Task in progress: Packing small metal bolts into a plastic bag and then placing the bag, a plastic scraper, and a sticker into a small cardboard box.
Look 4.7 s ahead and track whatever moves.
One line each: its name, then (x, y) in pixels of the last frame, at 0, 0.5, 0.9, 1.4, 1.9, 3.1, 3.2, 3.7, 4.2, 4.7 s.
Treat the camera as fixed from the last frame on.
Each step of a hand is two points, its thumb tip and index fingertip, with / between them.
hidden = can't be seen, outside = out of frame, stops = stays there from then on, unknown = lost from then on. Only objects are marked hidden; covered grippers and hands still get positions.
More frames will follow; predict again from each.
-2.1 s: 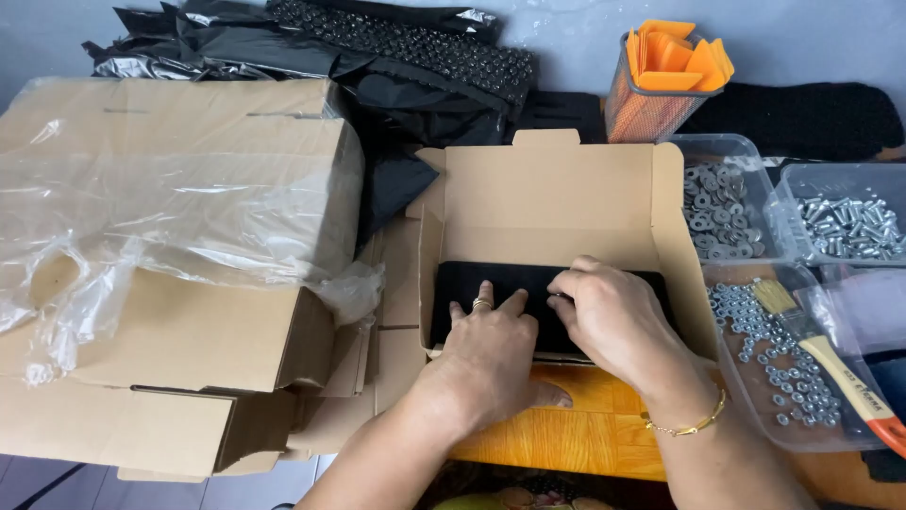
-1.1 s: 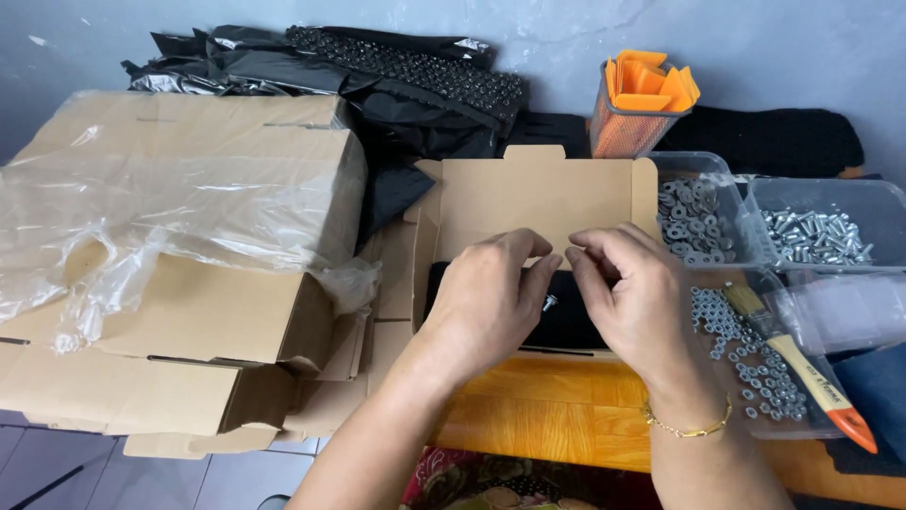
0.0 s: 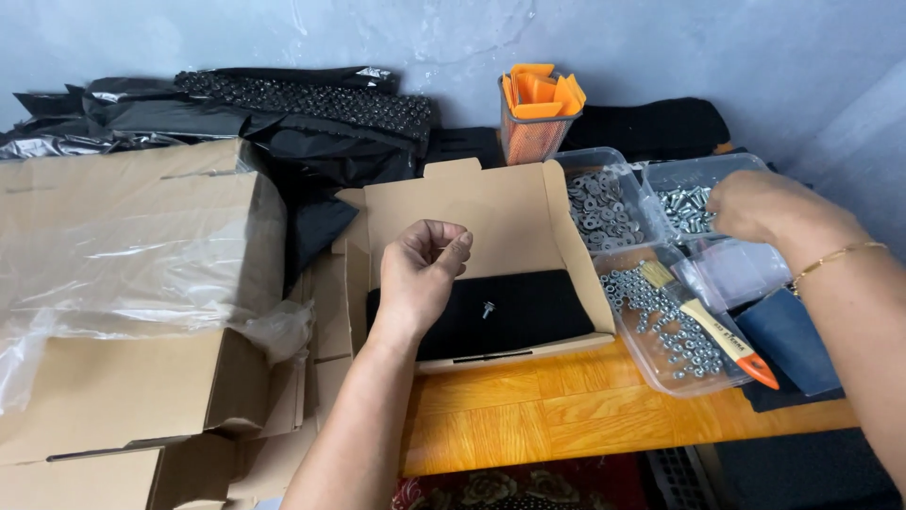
small silver bolt: hidden hidden hidden hidden (510, 261) (476, 238) (478, 241) (480, 244) (487, 248) (488, 254)
flat metal washer: hidden hidden hidden hidden hidden hidden hidden hidden (531, 239) (495, 252)
left hand: (466, 237)/(466, 241) (473, 239)/(472, 245) (476, 242)/(475, 247) (477, 241)/(476, 248) (503, 261)/(498, 253) (476, 247)/(475, 230) (477, 249)/(476, 232) (483, 250)/(480, 235) (483, 253)/(485, 241) (494, 258)/(488, 239)
right hand: (728, 219)/(711, 213) (695, 227)/(696, 190) (694, 230)/(721, 221) (728, 173)/(695, 169) (515, 273)/(508, 270) (604, 216)/(615, 210) (607, 218)/(614, 212) (623, 209)/(612, 205) (541, 244)/(530, 234) (505, 247)/(494, 238)

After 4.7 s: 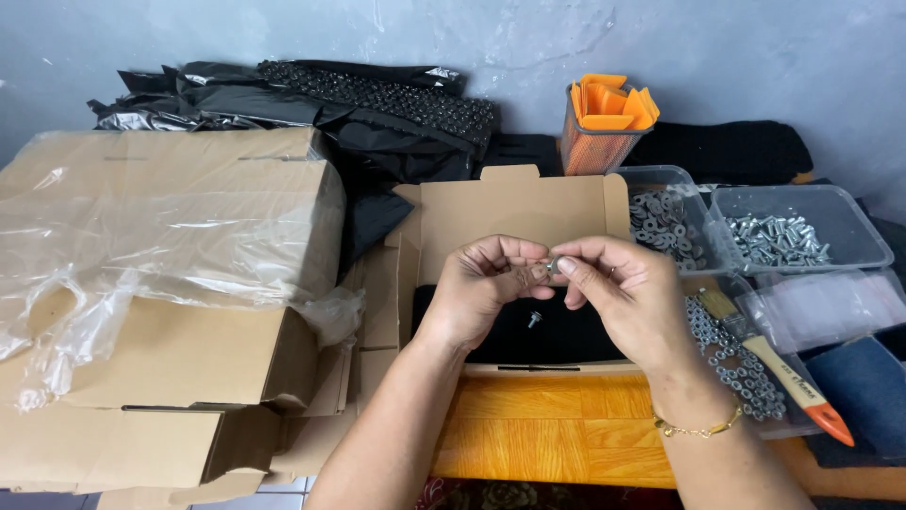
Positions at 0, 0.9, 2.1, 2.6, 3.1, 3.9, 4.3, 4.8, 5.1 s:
left hand: (552, 271)/(547, 251) (549, 272)/(548, 250) (533, 258)/(541, 268) (533, 258)/(546, 261) (534, 258)/(546, 264) (537, 258)/(547, 268) (539, 263)/(548, 268) stops
right hand: (564, 261)/(554, 251) (549, 276)/(551, 258) (660, 306)/(662, 288) (711, 356)/(681, 327) (690, 351)/(695, 367) (554, 289)/(553, 276) (546, 278)/(540, 270) (545, 277)/(536, 275) (544, 279)/(545, 273)

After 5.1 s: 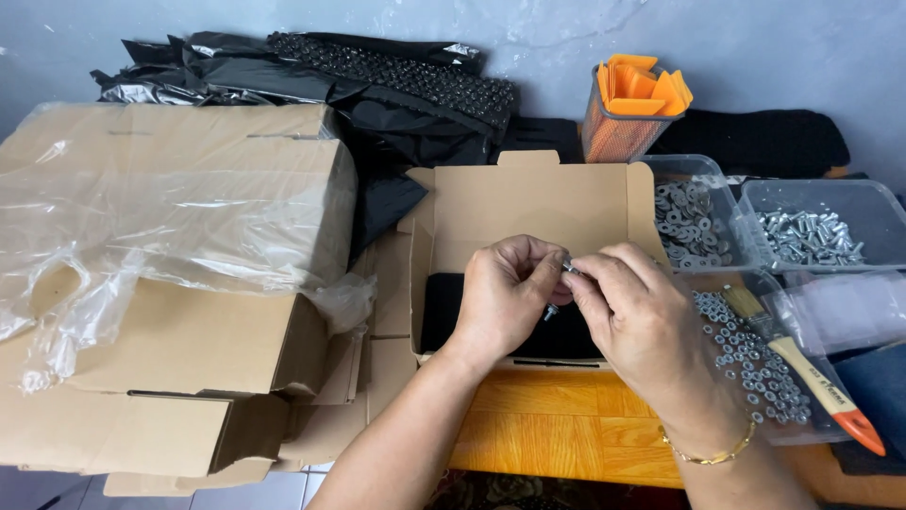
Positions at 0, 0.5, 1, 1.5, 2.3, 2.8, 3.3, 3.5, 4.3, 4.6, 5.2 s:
left hand: (564, 260)/(576, 263) (562, 262)/(576, 264) (565, 264)/(575, 266) (567, 270)/(578, 272) (563, 269)/(568, 272) (563, 272)/(571, 274) (566, 275)/(572, 276) (567, 273)/(574, 273) (563, 275)/(567, 277) stops
right hand: (568, 272)/(569, 265) (568, 274)/(562, 271) (576, 282)/(572, 280) (579, 282)/(568, 281) (580, 287)/(592, 283) (582, 288)/(574, 279) (583, 285)/(582, 288) (578, 286)/(583, 273) (578, 284)/(572, 281) (575, 287)/(579, 274) (578, 287)/(589, 286)

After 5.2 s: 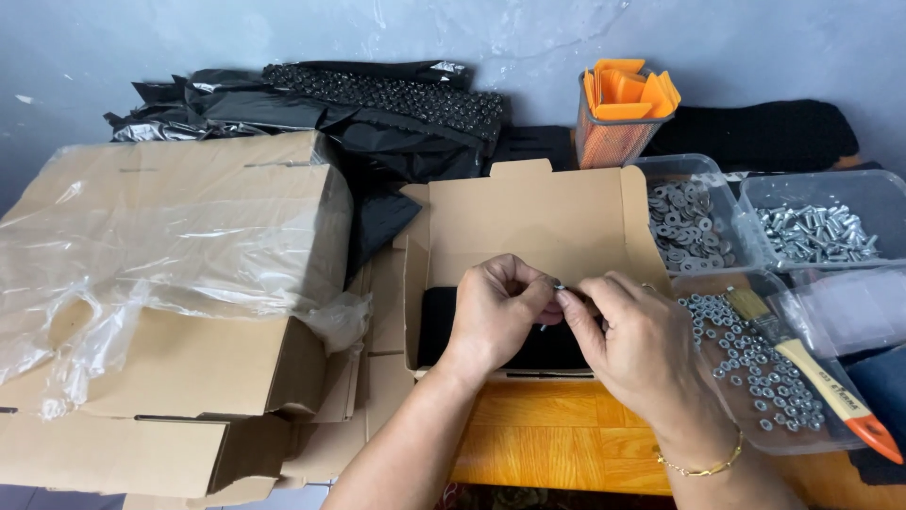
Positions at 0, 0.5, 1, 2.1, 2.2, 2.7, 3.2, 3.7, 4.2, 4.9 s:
right hand: (564, 297)/(576, 295) (560, 300)/(557, 288) (566, 297)/(573, 300) (564, 296)/(562, 291) (564, 293)/(564, 295) (566, 292)/(563, 291) (559, 297)/(561, 289) (562, 294)/(563, 287) stops

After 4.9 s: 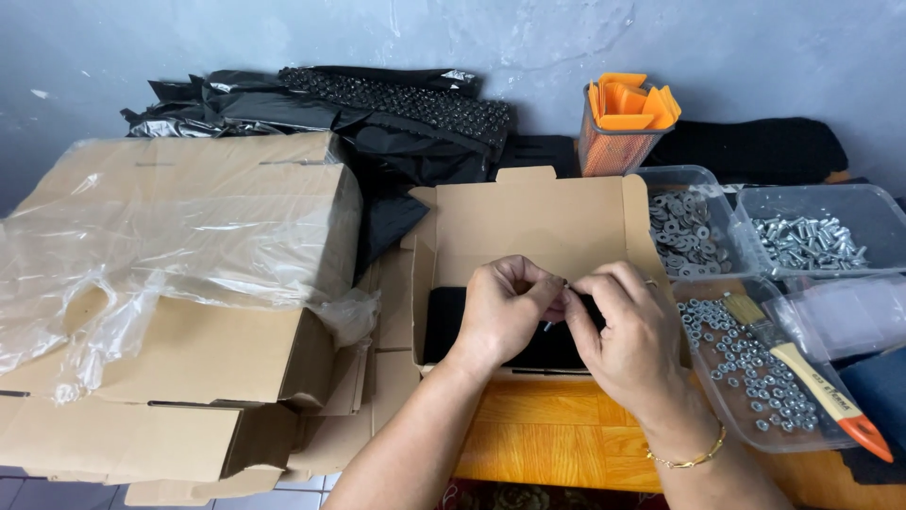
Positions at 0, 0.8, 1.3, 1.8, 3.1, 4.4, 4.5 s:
right hand: (566, 290)/(574, 290) (562, 294)/(571, 286) (564, 297)/(572, 287) (566, 292)/(575, 291) (564, 291)/(574, 284) (577, 293)/(574, 280) (581, 289)/(580, 268)

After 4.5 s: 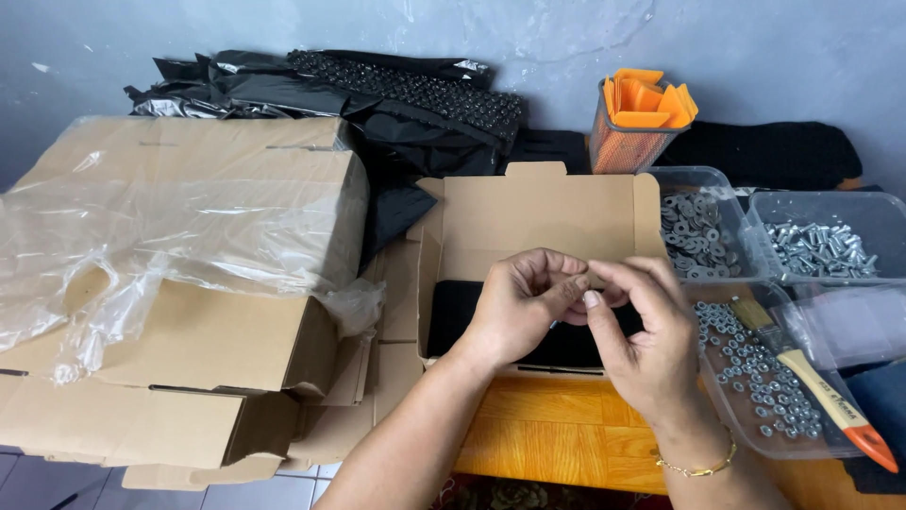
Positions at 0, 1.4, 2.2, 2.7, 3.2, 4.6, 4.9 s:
small silver bolt: (587, 280) (552, 295) hidden hidden hidden hidden hidden
flat metal washer: (577, 288) (552, 295) hidden hidden hidden hidden hidden
small hex nut: (580, 290) (555, 297) hidden hidden hidden hidden hidden
left hand: (584, 281)/(587, 274) (548, 305)/(555, 284) (519, 325)/(531, 320) (535, 323)/(538, 324) (535, 326)/(535, 324) (541, 328)/(550, 321) (536, 319)/(540, 314)
right hand: (593, 287)/(593, 265) (561, 296)/(555, 289) (566, 328)/(559, 317) (567, 326)/(557, 312) (567, 322)/(554, 306) (575, 331)/(568, 324) (570, 336)/(563, 323)

